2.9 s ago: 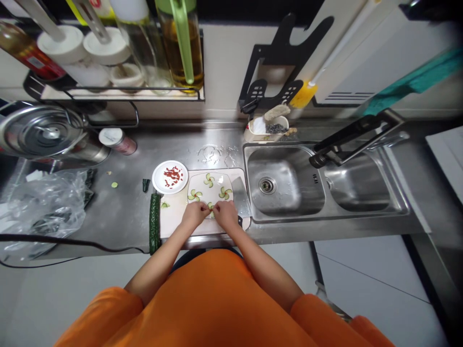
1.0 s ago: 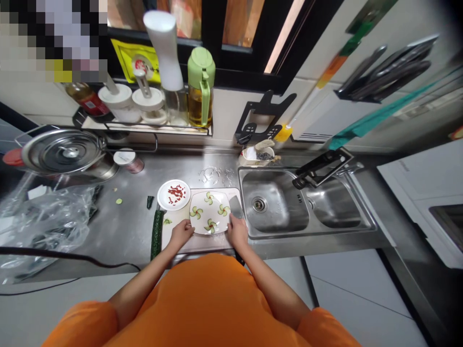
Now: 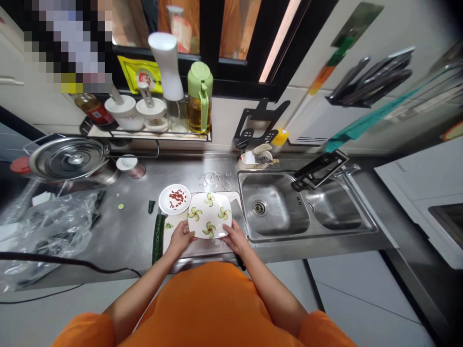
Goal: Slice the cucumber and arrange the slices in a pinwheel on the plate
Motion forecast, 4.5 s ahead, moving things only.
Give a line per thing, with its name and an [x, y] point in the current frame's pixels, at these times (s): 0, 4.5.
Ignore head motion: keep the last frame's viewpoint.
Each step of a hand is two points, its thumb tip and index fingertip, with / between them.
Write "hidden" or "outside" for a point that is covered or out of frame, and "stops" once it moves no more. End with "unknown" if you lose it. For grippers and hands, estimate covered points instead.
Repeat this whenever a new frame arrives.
left hand: [194, 230]/[192, 223] [200, 249]/[202, 238]

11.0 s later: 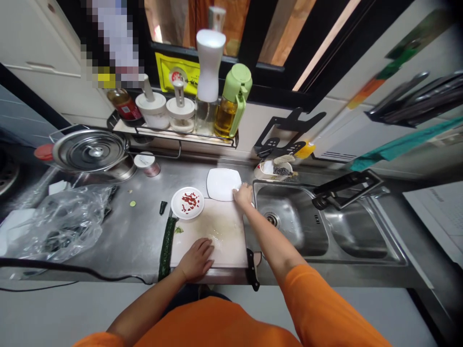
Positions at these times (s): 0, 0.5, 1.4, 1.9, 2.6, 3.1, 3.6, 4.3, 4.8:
long green cucumber: [167, 249] [167, 249] [183, 241] [201, 248] stops
black-handled kitchen knife: [250, 247] [250, 247] [252, 236] [252, 233] [232, 240] [231, 236] [231, 233] [231, 239] [232, 244]
left hand: [211, 261]/[214, 248] [209, 257]/[214, 247] [186, 240]/[191, 226] [209, 248]/[220, 236] [212, 246]/[217, 233] [213, 243]/[218, 232] [221, 242]/[224, 233] [223, 243]/[226, 237] [223, 242]/[225, 238]
right hand: [234, 191]/[242, 186] [218, 237]/[215, 227] [251, 254]/[249, 241] [256, 254]/[255, 240] [239, 261]/[234, 245] [238, 258]/[235, 242] [243, 255]/[235, 246] [246, 266]/[239, 257] [247, 270]/[239, 258]

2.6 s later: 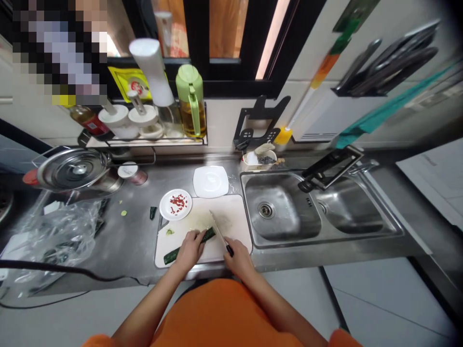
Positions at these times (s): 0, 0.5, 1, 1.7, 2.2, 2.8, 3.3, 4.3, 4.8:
black-handled kitchen knife: [221, 234] [220, 230] [220, 227] [221, 232] [222, 236] [222, 235] [222, 233] [219, 229] [216, 225]
left hand: [202, 242]/[207, 230] [204, 239]/[208, 228] [211, 238]/[213, 229] stops
right hand: [229, 253]/[224, 238] [228, 250]/[225, 236] [232, 247]/[225, 240] [235, 257]/[228, 249] [236, 261]/[228, 251] [236, 260]/[229, 252] [236, 257]/[229, 254] [231, 248]/[226, 247] [226, 242]/[222, 242]

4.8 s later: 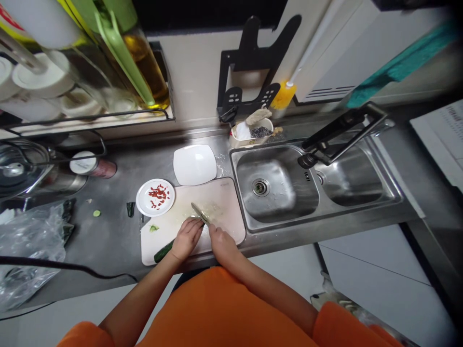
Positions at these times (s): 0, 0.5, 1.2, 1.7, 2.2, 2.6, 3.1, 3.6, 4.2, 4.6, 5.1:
black-handled kitchen knife: [203, 217] [209, 225] [210, 228] [209, 228] [207, 223] [204, 218] [211, 217] [210, 229] [210, 229] [209, 227] [207, 223]
right hand: [217, 233]/[213, 231] [228, 247]/[221, 243] [229, 251]/[222, 248] [229, 250]/[221, 246] [225, 241]/[218, 239] [219, 234]/[213, 233] [226, 238]/[219, 233] [231, 252]/[222, 249] [229, 252]/[222, 249] [228, 250]/[221, 248] [224, 242]/[217, 240]

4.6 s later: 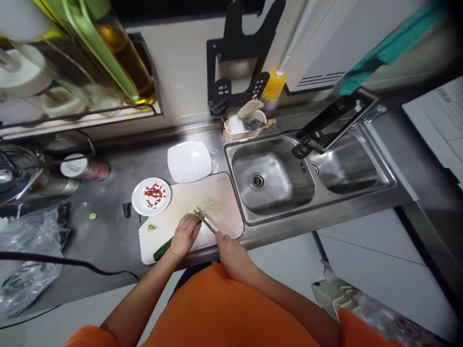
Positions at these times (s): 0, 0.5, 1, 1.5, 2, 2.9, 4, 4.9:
black-handled kitchen knife: [207, 223] [204, 218] [201, 213] [208, 218] [209, 225] [206, 220] [208, 219] [208, 224]
right hand: [227, 243]/[220, 242] [222, 236]/[216, 235] [218, 229]/[211, 228] [226, 237]/[220, 234] [228, 245]/[221, 243] [224, 239]/[217, 237] [227, 241]/[220, 237] [227, 253]/[220, 243]

